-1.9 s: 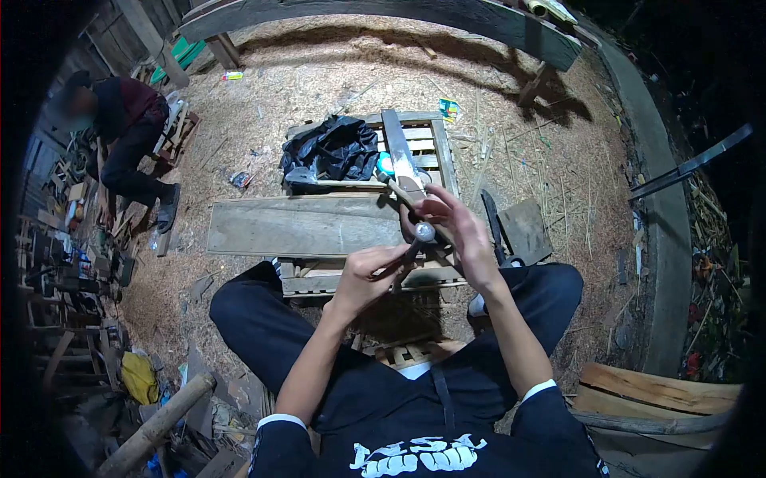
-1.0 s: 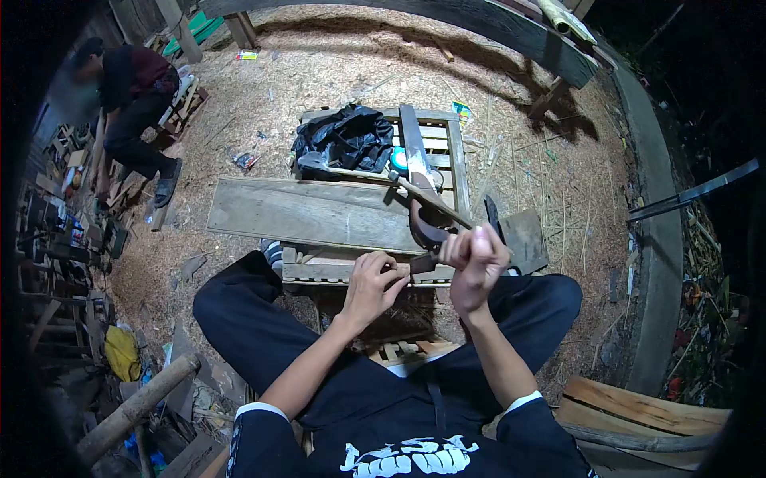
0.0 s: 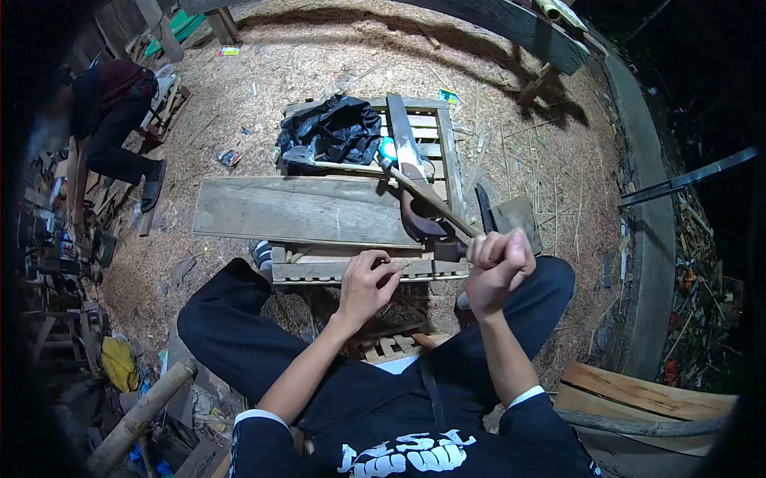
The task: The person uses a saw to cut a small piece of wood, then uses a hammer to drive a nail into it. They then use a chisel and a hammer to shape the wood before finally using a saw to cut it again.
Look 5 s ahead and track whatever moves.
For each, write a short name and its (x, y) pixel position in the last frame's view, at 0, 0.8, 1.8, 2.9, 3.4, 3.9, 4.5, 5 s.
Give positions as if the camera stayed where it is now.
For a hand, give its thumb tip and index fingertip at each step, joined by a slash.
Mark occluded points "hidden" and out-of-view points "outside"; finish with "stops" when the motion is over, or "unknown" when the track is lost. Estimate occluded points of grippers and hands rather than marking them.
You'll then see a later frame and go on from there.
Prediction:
metal chisel: (467, 251) (457, 262) (443, 231) (458, 237) (457, 242) (459, 246) (451, 241) (486, 249)
small wooden peg: (402, 266) (399, 263) (399, 217) (403, 224) (403, 225) (412, 225) (412, 225) (411, 263)
left hand: (397, 271)/(394, 264) (397, 270)/(394, 265) (393, 226)/(393, 213) (403, 233)/(407, 206) (404, 234)/(395, 198) (396, 243)/(410, 218) (403, 238)/(409, 216) (413, 269)/(408, 262)
right hand: (515, 230)/(498, 256) (519, 244)/(495, 267) (410, 242)/(415, 201) (446, 211)/(433, 216) (417, 231)/(431, 225) (420, 230)/(421, 218) (422, 228)/(420, 219) (551, 235)/(506, 225)

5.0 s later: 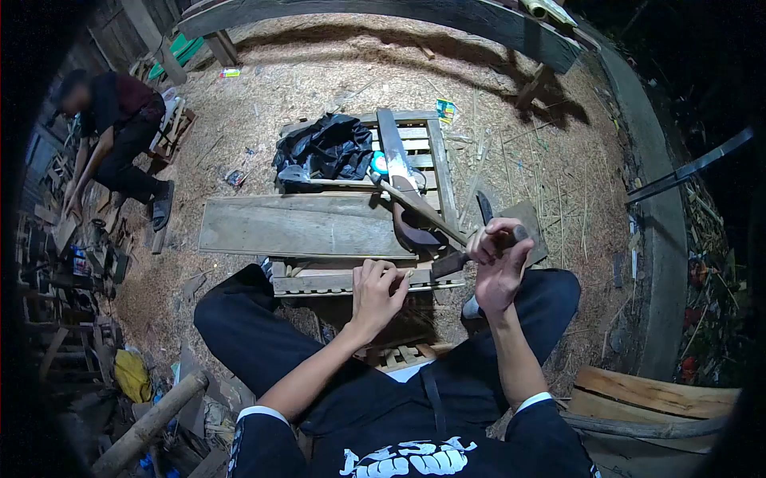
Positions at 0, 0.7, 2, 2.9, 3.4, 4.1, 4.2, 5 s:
metal chisel: (467, 256) (451, 260) (443, 251) (442, 243) (426, 239) (433, 241) (434, 241) (434, 233)
wooden-handled hammer: (416, 208) (416, 208) (416, 208) (416, 208) (411, 201) (503, 199) (492, 208) (438, 254)
left hand: (406, 280)/(402, 273) (408, 277)/(407, 269) (410, 281)/(409, 267) (438, 254)/(444, 231) (426, 241)/(432, 221) (433, 243)/(441, 235) (434, 243)/(441, 233) (434, 240)/(434, 223)
right hand: (532, 237)/(488, 231) (511, 244)/(471, 252) (483, 229)/(456, 250) (453, 243)/(438, 216) (430, 223)/(442, 190) (480, 233)/(488, 227) (462, 244)/(476, 233) (414, 272)/(433, 262)

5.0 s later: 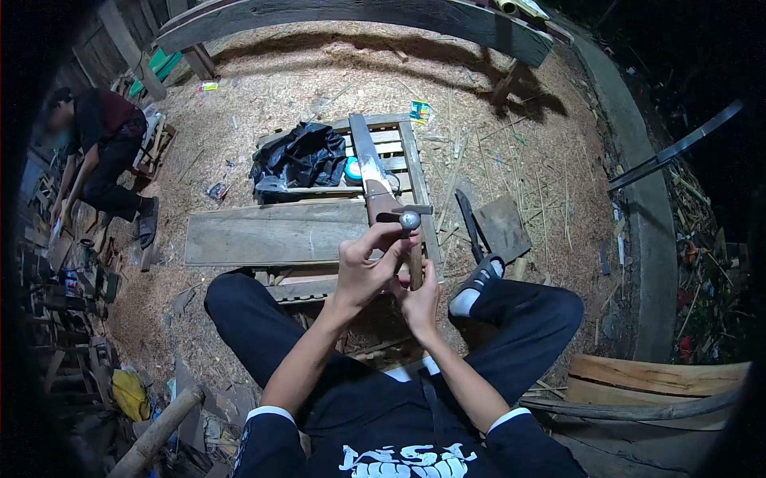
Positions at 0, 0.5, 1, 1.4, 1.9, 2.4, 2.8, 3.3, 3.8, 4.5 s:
metal chisel: (406, 233) (417, 235) (410, 243) (424, 241) (406, 249) (413, 250) (420, 254) (418, 262) (418, 260) (418, 254)
wooden-handled hammer: (415, 253) (416, 255) (427, 251) (419, 260) (423, 251) (443, 242) (473, 221) (481, 252) (478, 251) (517, 242)
left hand: (406, 239)/(405, 223) (414, 241)/(412, 225) (405, 249)/(412, 231) (415, 244)/(426, 227) (405, 250)/(410, 242) (405, 257)/(416, 237) (410, 261)/(424, 244) (399, 270)/(420, 248) stops
right hand: (392, 273)/(410, 262) (392, 272)/(411, 263) (394, 275)/(415, 267) (389, 280)/(411, 271) (389, 277)/(413, 267) (419, 274)/(444, 255) (480, 254)/(477, 243) (487, 276)/(491, 253) (484, 280)/(485, 258) (518, 273)/(526, 230)

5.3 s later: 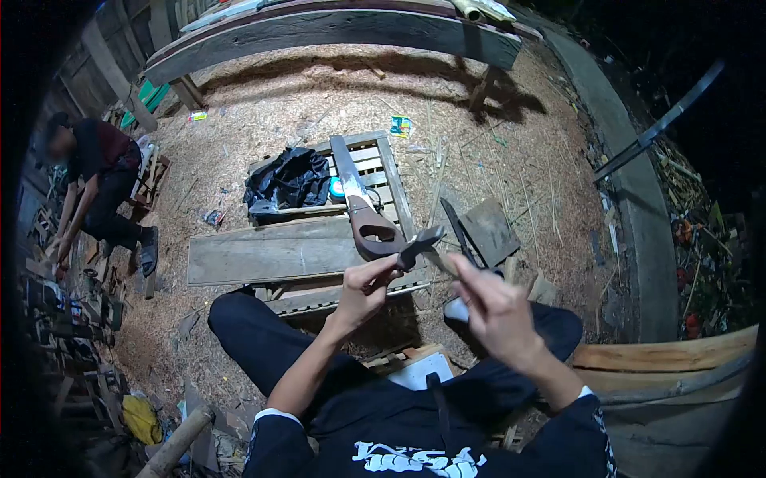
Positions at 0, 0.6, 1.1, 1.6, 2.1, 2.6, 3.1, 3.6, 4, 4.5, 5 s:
wooden-handled hammer: (442, 262) (460, 250) (435, 271) (568, 282) (556, 254) (467, 270) (435, 277) (497, 277) (457, 276) (432, 286) (524, 285)
right hand: (461, 291)/(455, 257) (476, 280)/(473, 240) (461, 299)/(452, 264) (521, 303)/(521, 274) (530, 286)/(530, 250) (473, 305)/(469, 271) (466, 302)/(456, 264) (484, 304)/(488, 266) (471, 306)/(474, 271) (450, 315)/(447, 282) (483, 313)/(493, 270)

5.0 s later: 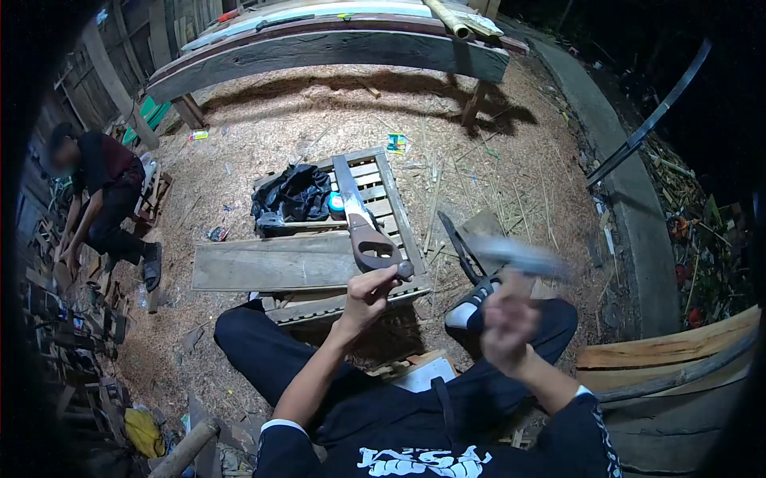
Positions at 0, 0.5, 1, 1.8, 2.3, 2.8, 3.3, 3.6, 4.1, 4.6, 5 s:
metal chisel: (400, 275) (400, 276) (403, 276) (384, 273) (357, 259) (330, 271) (316, 265) (319, 262) (319, 257) stops
wooden-handled hammer: (515, 272) (585, 278) (525, 258) (455, 255) (397, 249) (390, 242) (382, 224) (384, 226) (392, 236) stops
left hand: (389, 280)/(398, 264) (392, 282)/(400, 266) (391, 283)/(402, 264) (381, 277)/(393, 262) (353, 264)/(354, 244) (314, 261)/(314, 247) (295, 255)/(296, 245) (304, 246)/(295, 238) (327, 262)/(313, 245) (351, 314)/(355, 272) (348, 308)/(357, 271)
right hand: (479, 301)/(486, 261) (532, 303)/(536, 269) (510, 295)/(512, 258) (458, 278)/(461, 246) (402, 262)/(406, 242) (400, 252)/(402, 233) (393, 237)/(393, 217) (389, 250)/(390, 231) (385, 288)/(383, 279) (398, 299)/(390, 279) (404, 292)/(390, 275)

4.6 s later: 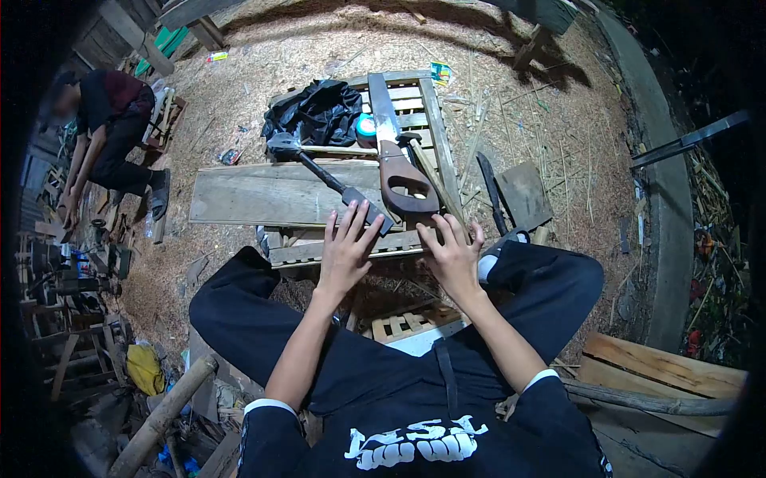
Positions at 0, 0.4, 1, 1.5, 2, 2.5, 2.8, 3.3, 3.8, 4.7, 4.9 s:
metal chisel: (341, 190) (343, 188) (349, 181) (354, 165) (361, 159) stops
wooden-handled hammer: (432, 177) (432, 176) (435, 168) (441, 138) (442, 132) (444, 141) stops
slatted wooden crate: (356, 171) (358, 174) (361, 168) (372, 154) (375, 156) (366, 163) stops
left hand: (369, 260)/(382, 212) (367, 253)/(383, 212) (376, 240)/(389, 202) (396, 218)/(399, 178) (404, 205)/(407, 167) (413, 227)/(419, 203) (379, 294)/(388, 276) (375, 297)/(377, 282) (382, 300)/(384, 285) (397, 276)/(398, 266) (392, 260)/(395, 255)
right hand: (428, 251)/(422, 226) (435, 243)/(422, 221) (443, 226)/(429, 207) (454, 188)/(437, 172) (456, 171)/(440, 159) (442, 204)/(438, 182) (412, 280)/(402, 265) (399, 287)/(387, 278) (397, 281)/(388, 272) (409, 282)/(409, 272) (405, 269)/(406, 255)

